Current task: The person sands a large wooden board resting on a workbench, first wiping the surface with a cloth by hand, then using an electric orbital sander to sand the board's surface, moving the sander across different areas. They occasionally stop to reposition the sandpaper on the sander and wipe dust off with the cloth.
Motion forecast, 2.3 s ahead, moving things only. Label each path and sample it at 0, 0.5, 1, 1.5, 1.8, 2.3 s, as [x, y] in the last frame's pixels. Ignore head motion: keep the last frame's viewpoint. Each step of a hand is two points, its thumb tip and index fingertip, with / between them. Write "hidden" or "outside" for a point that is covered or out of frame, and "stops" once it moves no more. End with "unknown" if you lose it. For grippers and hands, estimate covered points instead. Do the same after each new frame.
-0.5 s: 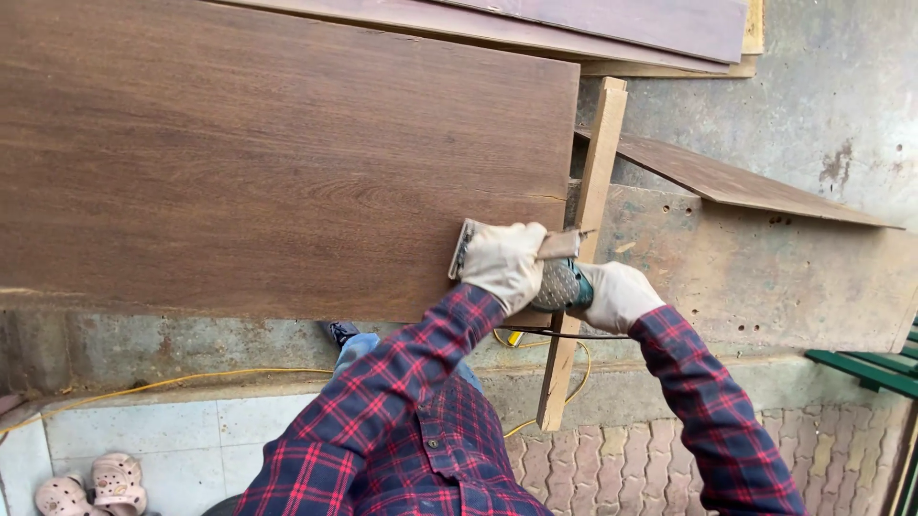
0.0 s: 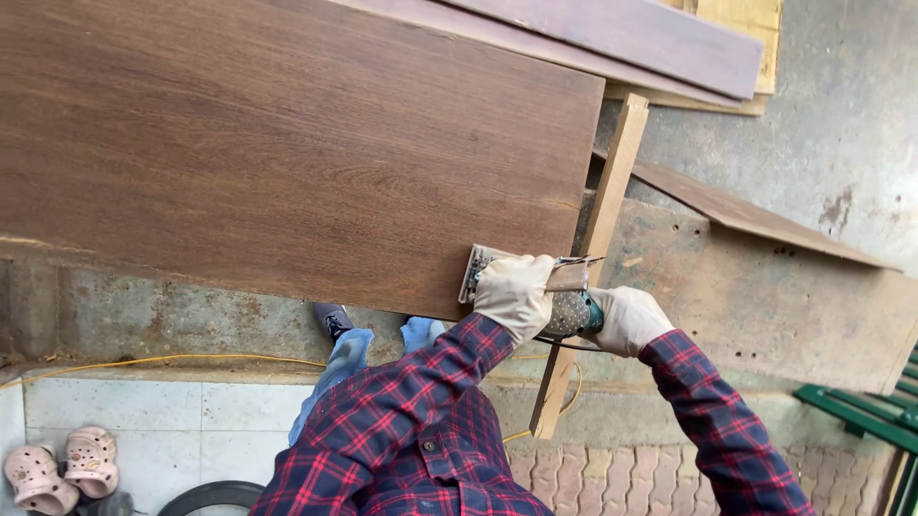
teal electric orbital sander: [562, 310] [552, 244] [405, 264] [219, 242] [206, 263] [249, 285]
folded brown sandpaper strip: [569, 274] [553, 205] [395, 205] [228, 158] [229, 184] [280, 232]
left hand: [549, 280]/[545, 269] [526, 208]/[527, 198] [372, 210]/[364, 207] [194, 162]/[190, 149] [194, 180]/[191, 165] [252, 218]/[262, 207]
right hand: [578, 332]/[582, 309] [570, 274]/[581, 259] [420, 301]/[438, 276] [215, 295]/[238, 264] [196, 318]/[225, 280] [237, 323]/[271, 310]

